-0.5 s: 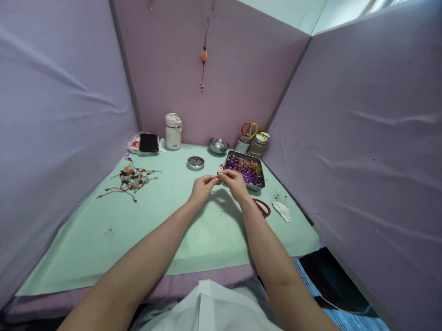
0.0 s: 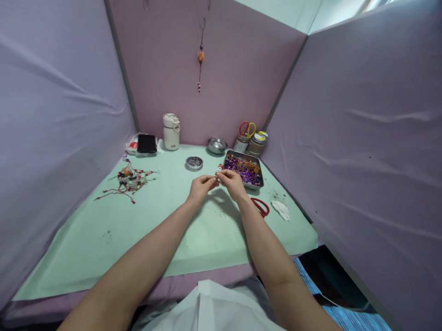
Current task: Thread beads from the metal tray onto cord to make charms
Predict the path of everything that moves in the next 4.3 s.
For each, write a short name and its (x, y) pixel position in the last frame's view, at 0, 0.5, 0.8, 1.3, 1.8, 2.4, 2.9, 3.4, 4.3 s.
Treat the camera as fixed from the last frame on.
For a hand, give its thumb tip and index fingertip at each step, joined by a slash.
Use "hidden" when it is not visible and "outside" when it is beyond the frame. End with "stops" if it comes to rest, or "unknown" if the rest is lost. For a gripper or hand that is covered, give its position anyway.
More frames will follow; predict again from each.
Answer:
thin cord with small beads: (217, 179) (212, 187) (212, 187) (212, 187) (215, 187) (216, 184) stops
right hand: (217, 174)/(217, 176) (235, 163)/(233, 163) (236, 169)/(233, 171) (230, 175)/(229, 175) (220, 169)/(220, 168) (221, 172)/(220, 171) (221, 172)/(220, 171) (220, 173)/(219, 172) (219, 176)/(218, 171)

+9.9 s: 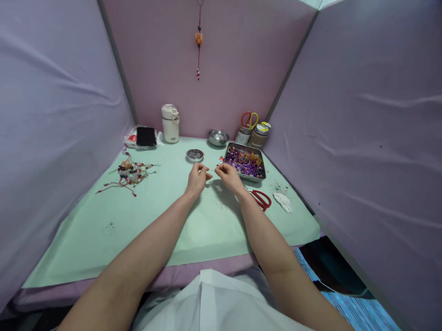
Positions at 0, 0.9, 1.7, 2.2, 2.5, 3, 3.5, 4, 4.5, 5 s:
left hand: (206, 167)/(205, 168) (212, 169)/(209, 167) (217, 173)/(215, 174) (218, 171)/(216, 173) (216, 168)/(214, 170) (215, 168)/(214, 168) (208, 162)/(206, 162) (198, 160)/(197, 160) stops
right hand: (216, 169)/(217, 172) (213, 172)/(214, 174) (216, 170)/(217, 172) (218, 165)/(217, 168) (215, 169)/(214, 171) (212, 174)/(212, 175) (208, 179)/(209, 180) (207, 181)/(210, 179) (213, 176)/(212, 175) (209, 177)/(210, 173)

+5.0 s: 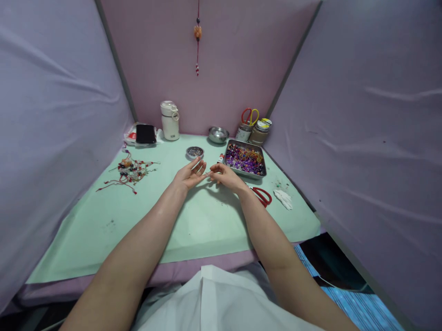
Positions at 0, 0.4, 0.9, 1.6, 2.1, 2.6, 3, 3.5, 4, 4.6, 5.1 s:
small dark bead: hidden hidden hidden hidden hidden hidden (220, 158) (217, 166) stops
left hand: (200, 159)/(199, 157) (212, 163)/(212, 165) (218, 167)/(216, 170) stops
right hand: (209, 174)/(210, 170) (211, 168)/(210, 166) (216, 163)/(216, 166) (242, 148)/(240, 149) (234, 160)/(232, 161) (232, 162)/(231, 161) (222, 157)/(222, 157) (218, 163)/(219, 160) stops

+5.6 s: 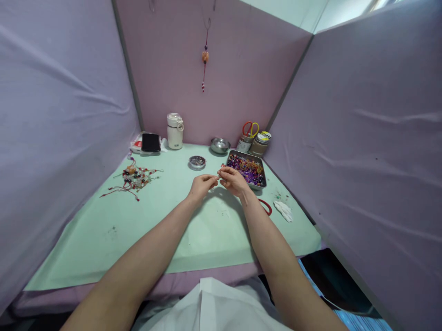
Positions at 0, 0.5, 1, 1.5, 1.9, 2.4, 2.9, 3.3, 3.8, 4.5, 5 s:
right hand: (220, 174)/(222, 171) (220, 174)/(222, 172) (220, 173)/(222, 171) (220, 173)/(222, 171) (220, 173)/(222, 171) (220, 173)/(222, 171) (220, 173)/(222, 171) (220, 174)/(222, 171) (219, 174)/(221, 171) (222, 171)/(223, 169) (234, 164)/(236, 162)

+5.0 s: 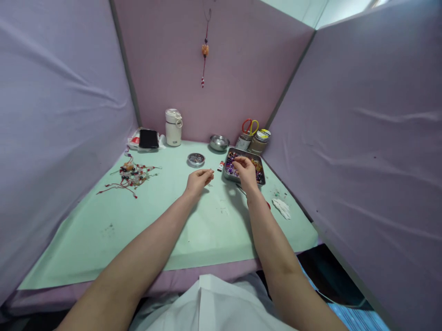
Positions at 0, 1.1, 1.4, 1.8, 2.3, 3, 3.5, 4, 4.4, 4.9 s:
small dark bead: hidden hidden (223, 162) (220, 172) (219, 172) (218, 172) (217, 171) (216, 172) hidden hidden
right hand: (234, 162)/(235, 160) (230, 166)/(230, 166) (225, 161)/(224, 159) (221, 168)/(221, 166) (221, 168)/(222, 167) (220, 170)/(221, 168) (219, 170)/(221, 168) (218, 171)/(220, 167) (217, 171)/(217, 166) (217, 171)/(217, 173)

